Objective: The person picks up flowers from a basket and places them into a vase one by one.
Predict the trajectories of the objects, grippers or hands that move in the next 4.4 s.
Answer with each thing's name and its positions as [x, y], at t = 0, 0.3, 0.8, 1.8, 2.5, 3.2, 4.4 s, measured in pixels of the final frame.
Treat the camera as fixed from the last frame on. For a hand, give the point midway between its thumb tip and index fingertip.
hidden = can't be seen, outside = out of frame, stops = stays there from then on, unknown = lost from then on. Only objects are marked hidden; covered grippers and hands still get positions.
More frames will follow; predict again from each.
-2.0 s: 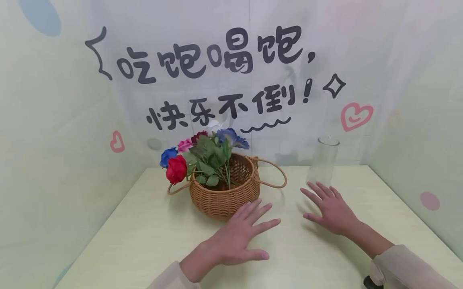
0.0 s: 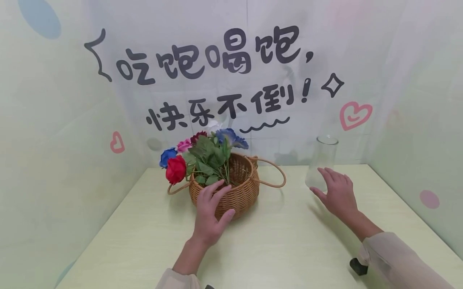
left hand: [226, 198] [217, 195] [202, 189] stops
right hand: [309, 179] [311, 177] [313, 174] [320, 166] [321, 161] [321, 159] [319, 162]

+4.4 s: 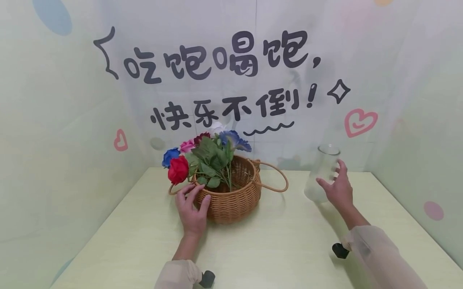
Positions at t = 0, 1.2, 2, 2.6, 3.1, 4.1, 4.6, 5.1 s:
clear glass vase: [322, 173] [312, 178] [307, 180] stops
right hand: [322, 168] [313, 174] [308, 177] [314, 180] [309, 180] [277, 168] [263, 158] [248, 150]

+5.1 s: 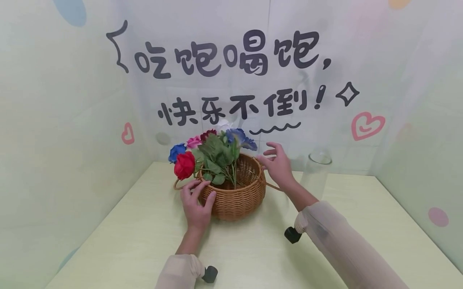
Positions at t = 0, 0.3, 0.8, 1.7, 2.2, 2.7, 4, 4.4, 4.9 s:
blue-violet flower with ruffled petals: [237, 148] [237, 148] [237, 148] [237, 148] [237, 148] [235, 146] [243, 126] [252, 117] [279, 105]
right hand: [255, 149] [248, 148] [234, 150] [230, 160] [229, 163] [227, 166] [234, 147] [244, 139] [267, 125]

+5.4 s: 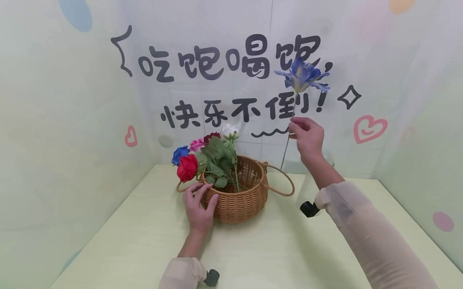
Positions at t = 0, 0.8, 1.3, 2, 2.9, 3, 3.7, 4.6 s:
blue-violet flower with ruffled petals: [296, 100] [320, 101] [337, 89] [327, 111] [324, 129] [323, 131] [321, 139] [317, 153]
right hand: [284, 121] [309, 121] [324, 110] [319, 129] [318, 145] [318, 146] [315, 154] [320, 158]

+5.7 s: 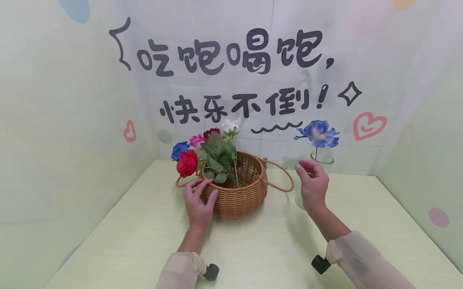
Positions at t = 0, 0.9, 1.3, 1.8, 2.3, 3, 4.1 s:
right hand: [291, 162] [255, 157] [242, 156] [235, 155] [233, 157] [230, 162] [228, 162]

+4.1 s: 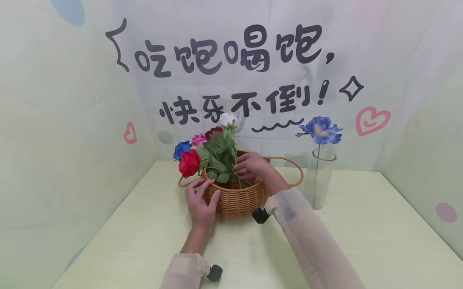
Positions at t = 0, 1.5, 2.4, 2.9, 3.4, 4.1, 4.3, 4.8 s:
white rose with leafy stem: [232, 142] [241, 118] [265, 107] [288, 96] [315, 92] [342, 94] [345, 91] [350, 81]
right hand: [229, 163] [236, 145] [254, 135] [270, 127] [294, 124] [320, 122] [323, 120] [328, 110]

